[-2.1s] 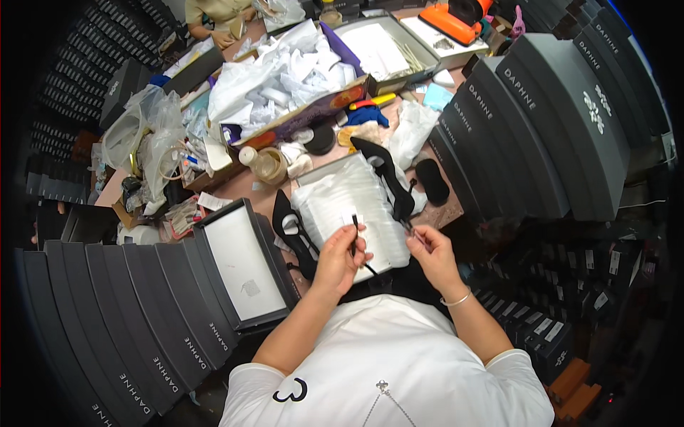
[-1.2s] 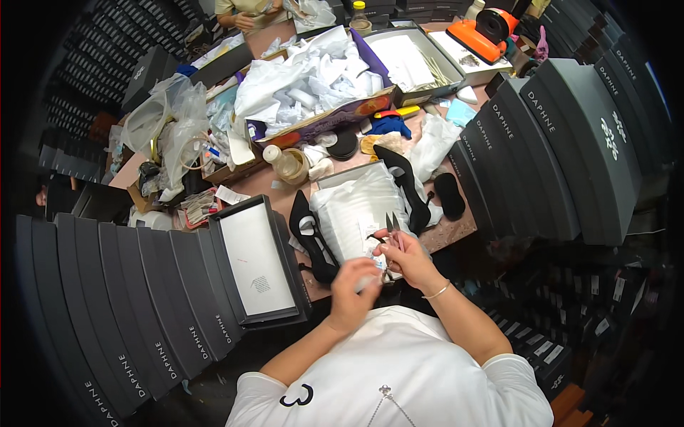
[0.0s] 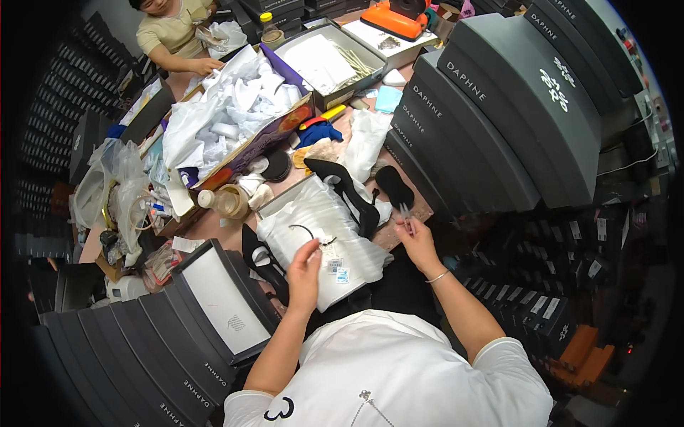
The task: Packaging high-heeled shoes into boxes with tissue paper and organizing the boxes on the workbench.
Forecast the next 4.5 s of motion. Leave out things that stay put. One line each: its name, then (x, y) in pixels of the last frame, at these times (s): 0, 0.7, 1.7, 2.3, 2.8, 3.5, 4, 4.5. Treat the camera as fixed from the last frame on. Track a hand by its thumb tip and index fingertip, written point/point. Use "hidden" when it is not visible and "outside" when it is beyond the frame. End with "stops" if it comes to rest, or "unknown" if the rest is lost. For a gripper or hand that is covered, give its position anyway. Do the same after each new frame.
black high-heeled shoe: (348, 194) (358, 178) (296, 275) (334, 251) (332, 250) (332, 250) (332, 250) (325, 249)
small thread snips: (406, 219) (389, 165) (378, 240) (384, 201) (390, 124) (397, 133) (388, 175) (359, 267)
white tissue paper sheet: hidden (362, 198) (362, 198) (362, 198) (362, 198) (351, 163) (281, 179) (281, 179)
white tissue paper sheet: (366, 142) (366, 142) (366, 142) (366, 142) (367, 131) (346, 128) (317, 129) (317, 129)
left hand: (321, 253)/(316, 238) (351, 244)/(350, 235) (304, 269)/(316, 251) (328, 266)/(306, 261) (318, 210)/(313, 197) (342, 174)/(339, 173) (282, 247)/(273, 235) (289, 294)/(273, 290)
right hand: (395, 229)/(397, 223) (388, 185)/(381, 181) (372, 248)/(363, 247) (370, 214)/(373, 203) (382, 125)/(384, 118) (385, 136)/(386, 132) (382, 184)/(377, 183) (361, 271)/(363, 263)

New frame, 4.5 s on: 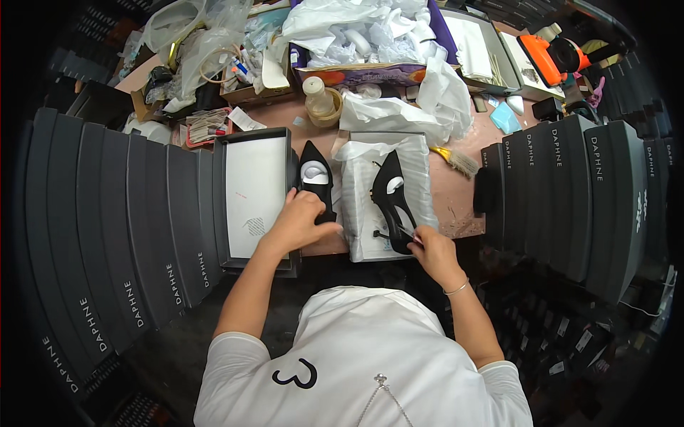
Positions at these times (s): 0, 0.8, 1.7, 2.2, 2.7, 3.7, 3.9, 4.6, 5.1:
black high-heeled shoe: (393, 205) (438, 202) (441, 169) stops
small thread snips: (413, 239) (474, 234) (475, 220) (454, 199) (497, 131) hidden hidden (492, 130) (429, 182)
open grey shoebox: (389, 197) (389, 197) (377, 197) (379, 198) (379, 198) (379, 198) (379, 198) (380, 200) (374, 204)
white tissue paper sheet: (390, 115) (390, 115) (390, 115) (386, 119) (336, 58) (482, 158) (478, 155) (469, 103) (487, 102)
left hand: (336, 227)/(319, 215) (365, 211)/(363, 206) (402, 240)/(413, 223) (411, 126)/(415, 114) (289, 51)/(292, 47) (463, 173)/(463, 167) (435, 191)/(433, 184) (368, 268)/(372, 264) (323, 219)/(306, 204)
right hand: (412, 244)/(419, 238) (480, 235)/(481, 223) (476, 232)/(476, 217) (457, 207)/(457, 194) (489, 129)/(487, 121) (464, 160)/(461, 153) (493, 152)/(492, 151) (489, 126)/(483, 123) (421, 186)/(414, 184)

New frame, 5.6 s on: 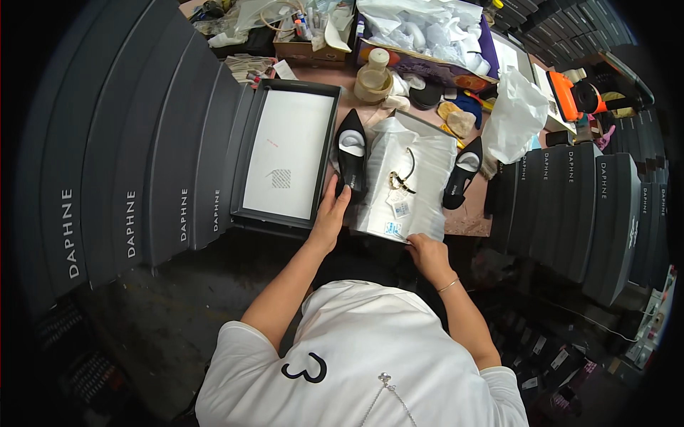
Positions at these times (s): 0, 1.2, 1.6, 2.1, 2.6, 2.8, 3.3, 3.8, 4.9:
small thread snips: hidden hidden (457, 242) (468, 217) (493, 205) (433, 238) (462, 217) (484, 200) hidden
open grey shoebox: (406, 179) (404, 194) (409, 192) (404, 173) (414, 168) stops
white foam wrapping sheet: (407, 179) (407, 179) (407, 179) (405, 174) (418, 173) (419, 166) (426, 176) (431, 173) (421, 180)
left hand: (347, 189)/(336, 176) (377, 323)/(375, 319) (379, 299)/(374, 293) (348, 202)/(347, 206) (378, 207)/(375, 199) (378, 214)/(373, 210) (448, 228)/(454, 222) (430, 211)/(420, 212) (399, 195)/(393, 173)
right hand: (408, 247)/(410, 240) (421, 213)/(424, 207) (452, 247)/(451, 243) (458, 214)/(459, 222) (475, 205)/(479, 204) (432, 245)/(434, 235) (470, 202)/(468, 191) (470, 204)/(469, 199) (396, 205)/(395, 200)

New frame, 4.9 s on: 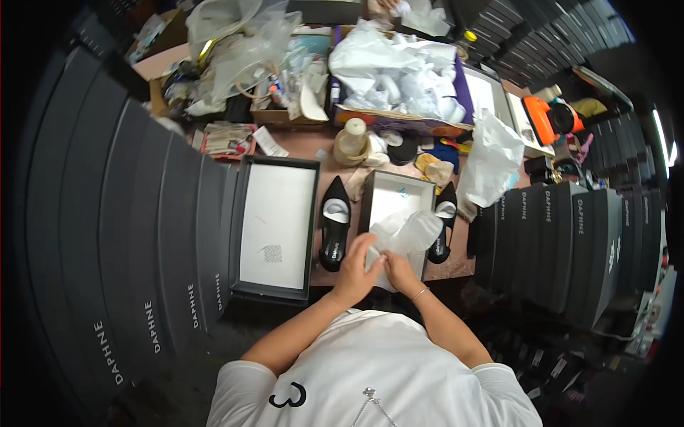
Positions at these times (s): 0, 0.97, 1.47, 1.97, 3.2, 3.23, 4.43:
small thread snips: hidden (470, 258) (502, 164) (492, 169) hidden hidden hidden
open grey shoebox: (397, 219) (340, 190) (371, 229) (359, 224) (394, 209) (392, 209) (388, 219)
white foam wrapping sheet: (404, 237) (278, 215) (357, 233) (347, 243) (379, 251) (380, 248) (391, 215)
white tissue paper sheet: (492, 158) (492, 158) (489, 155) (474, 162) (404, 198) (418, 186) (487, 253)
left hand: (384, 261)/(377, 240) (295, 245)/(295, 228) (341, 252)/(331, 236) (330, 249)/(320, 236) (360, 231)/(354, 211) (357, 229)/(350, 210) (356, 239)/(353, 213)
right hand: (383, 260)/(382, 254) (465, 254)/(460, 249) (498, 164)/(497, 159) (479, 167)/(493, 161) (424, 211)/(417, 207) (433, 205)/(426, 200) (508, 244)/(496, 228)

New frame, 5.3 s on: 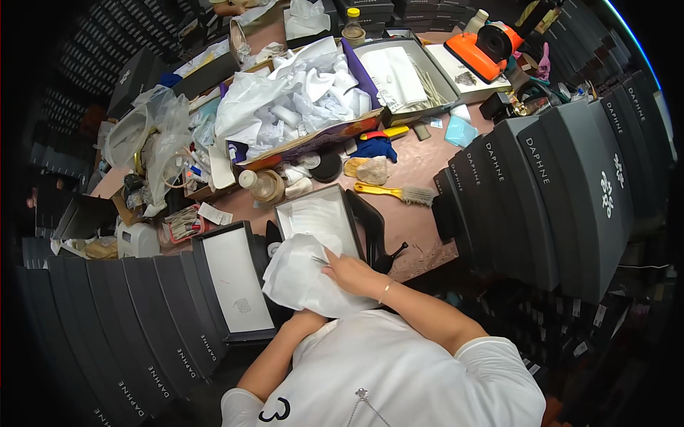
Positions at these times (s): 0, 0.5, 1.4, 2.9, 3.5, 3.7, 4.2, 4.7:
black high-heeled shoe: (372, 230) (370, 229) (423, 192) (400, 221) (389, 220) (376, 229) (367, 222) (367, 222)
black high-heeled shoe: (275, 243) (275, 243) (275, 243) (308, 256) (290, 266) (292, 265) (306, 262) (319, 276)
small thread snips: (322, 262) (387, 231) (437, 188) hidden hidden hidden hidden hidden
white tissue paper sheet: (310, 280) (339, 275) (370, 256) (326, 266) stops
left hand: (334, 307)/(334, 287) (350, 292)/(337, 265) (380, 265)/(380, 259) (305, 268)/(294, 267) (282, 264)/(305, 263) (282, 268)/(304, 262) (311, 277)/(303, 256) (292, 285)/(306, 264)
right hand: (329, 266)/(330, 245) (382, 237)/(382, 224) (426, 194)/(424, 191) (403, 220)/(396, 211) (395, 215)/(390, 214) (383, 228)/(377, 225) (321, 259)/(319, 242) (321, 259)/(311, 246)

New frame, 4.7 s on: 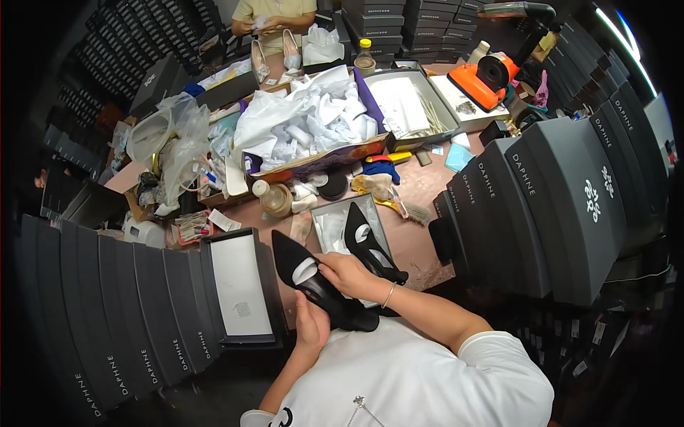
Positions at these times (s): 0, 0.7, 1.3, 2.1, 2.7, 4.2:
black high-heeled shoe: (317, 284) (329, 255) (339, 201) (320, 212) (292, 254) (487, 337)
small glue tube: hidden hidden hidden (407, 151) (375, 193) (500, 342)
left hand: (291, 290)/(306, 272) (290, 242)/(320, 242) (319, 202)/(333, 202) (305, 216)/(313, 205) (274, 260)/(285, 250) (493, 320)/(490, 330)
right hand: (321, 267)/(311, 254) (322, 249)/(317, 247) (399, 129)/(401, 128) (407, 152)/(408, 146) (381, 186)/(375, 184) (508, 340)/(493, 350)

